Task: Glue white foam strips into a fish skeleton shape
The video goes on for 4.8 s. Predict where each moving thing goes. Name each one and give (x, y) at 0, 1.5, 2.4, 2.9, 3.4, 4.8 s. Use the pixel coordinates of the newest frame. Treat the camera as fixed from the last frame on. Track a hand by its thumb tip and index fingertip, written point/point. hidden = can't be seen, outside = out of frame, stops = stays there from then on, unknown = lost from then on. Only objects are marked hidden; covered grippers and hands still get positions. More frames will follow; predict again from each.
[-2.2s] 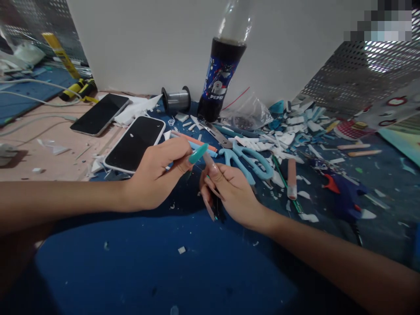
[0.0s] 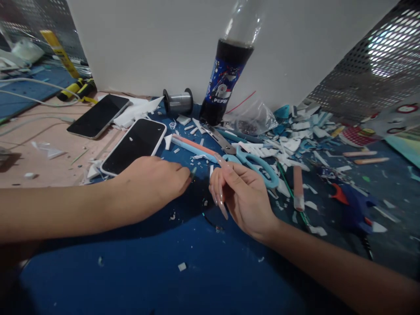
thin wire strung with dark beads: (205, 199) (209, 187) (206, 182) (207, 181) (206, 181) (208, 185)
left hand: (180, 177)/(172, 186) (196, 165)/(189, 182) (202, 171)/(190, 189) (200, 171)/(190, 188) (201, 173)/(189, 190) (204, 177)/(197, 190)
right hand: (223, 160)/(223, 191) (218, 168)/(214, 193) (218, 175)/(219, 205) (218, 176)/(219, 206) (218, 175)/(218, 205) (209, 175)/(216, 203)

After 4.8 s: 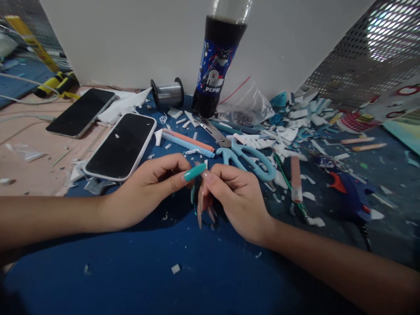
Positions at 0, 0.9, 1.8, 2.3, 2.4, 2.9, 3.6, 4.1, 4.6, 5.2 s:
thin wire strung with dark beads: (199, 182) (195, 196) (204, 208) (202, 208) (203, 208) (204, 194) (196, 180) stops
left hand: (195, 173)/(188, 187) (189, 173)/(179, 189) (183, 162)/(185, 150) (177, 150)/(172, 146) (178, 153)/(178, 150) (192, 156)/(182, 172) (191, 171)/(183, 185) (192, 171)/(184, 186) stops
right hand: (199, 171)/(209, 200) (208, 168)/(205, 198) (210, 155)/(214, 183) (207, 157)/(214, 187) (207, 158)/(213, 187) (221, 156)/(218, 185) (207, 179)/(210, 211) (202, 181)/(210, 210) (203, 181)/(209, 208) (199, 181)/(208, 205)

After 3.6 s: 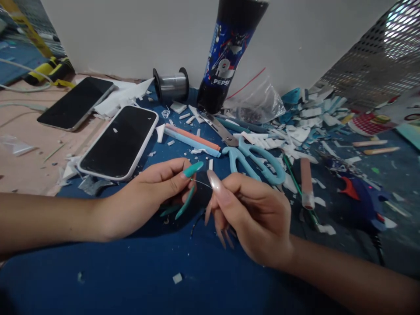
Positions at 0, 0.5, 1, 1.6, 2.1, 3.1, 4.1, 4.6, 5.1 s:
smartphone in a white case: (119, 142) (119, 142) (119, 142) (119, 142) (119, 142) (119, 142) (128, 130) (92, 119) (111, 139)
left hand: (196, 173)/(187, 188) (198, 173)/(188, 189) (199, 173)/(188, 191) (200, 173)/(190, 191) (192, 165)/(175, 188) (189, 165)/(170, 182) (147, 147)/(129, 117) (118, 122)/(143, 85) (128, 140)/(142, 101)
right hand: (217, 184)/(218, 221) (211, 186)/(218, 219) (212, 187)/(217, 217) (206, 185)/(216, 213) (203, 177)/(207, 202) (212, 186)/(215, 205) (210, 163)/(214, 190) (207, 165)/(207, 188) (205, 166)/(206, 188)

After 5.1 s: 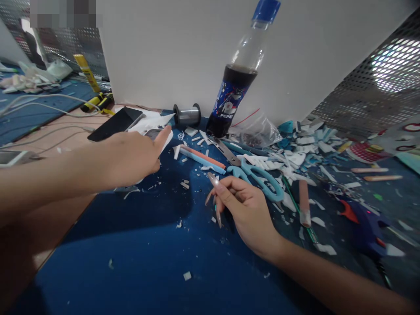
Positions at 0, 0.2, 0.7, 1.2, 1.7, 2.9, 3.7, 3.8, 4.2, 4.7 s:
orange stick: (204, 157) (204, 157) (205, 159) (211, 127) hidden hidden (209, 159) stops
light blue stick: (202, 162) (202, 162) (204, 164) (213, 131) (215, 156) (196, 163) stops
clear zip bag of beads: (254, 130) (254, 130) (254, 130) (254, 130) (254, 130) (254, 130) (254, 130) (254, 130) (254, 130) (262, 137)
left hand: (152, 156)/(165, 128) (170, 152)/(165, 127) (187, 157)/(202, 148) (187, 129)/(192, 126) (195, 164)/(212, 154) (235, 172)/(263, 174) (245, 187)/(260, 174) (253, 150)/(257, 138) (246, 141)/(246, 131) (269, 133)/(269, 136)
right hand: (213, 180)/(213, 198) (213, 181)/(213, 199) (211, 181)/(215, 202) (212, 181)/(215, 201) (198, 252)/(201, 256) (181, 268)/(186, 260) (192, 262)/(198, 252) (192, 266)/(198, 252) (194, 272)/(201, 259) (193, 275)/(201, 258)

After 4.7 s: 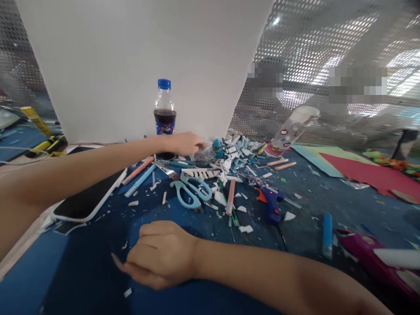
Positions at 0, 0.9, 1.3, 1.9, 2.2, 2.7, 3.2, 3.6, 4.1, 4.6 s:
clear zip bag of beads: (201, 151) (198, 153) (198, 152) (198, 150) (198, 149) (203, 144) (191, 149) stops
left hand: (199, 149)/(203, 151) (199, 160)/(201, 154) unknown
right hand: (119, 273)/(139, 263) (117, 272)/(137, 264) (119, 270)/(136, 262) (122, 263)/(138, 257) (124, 260)/(139, 257) (124, 257)/(138, 257) (119, 286)/(140, 276) (123, 274)/(140, 271) (130, 263)/(142, 268) (132, 253)/(143, 267)

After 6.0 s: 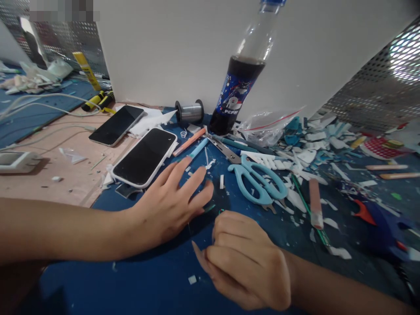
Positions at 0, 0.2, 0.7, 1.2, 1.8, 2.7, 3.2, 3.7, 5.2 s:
thin wire strung with dark beads: (191, 233) hidden hidden hidden hidden hidden (215, 201) (214, 198) (206, 185)
left hand: (200, 201)/(205, 184) (193, 198)/(203, 167) (199, 199)/(195, 179) (185, 201)/(181, 196) (187, 201)/(180, 191) (193, 198)/(192, 208) (205, 182)/(195, 200) (204, 173)/(199, 188) (201, 171)/(195, 188)
right hand: (208, 255)/(211, 268) (205, 251)/(212, 268) (205, 253)/(213, 271) (206, 255)/(214, 269) (203, 254)/(211, 266) (213, 243)/(220, 260) (223, 185)/(225, 203) (219, 182)/(219, 200) (217, 185)/(232, 208)

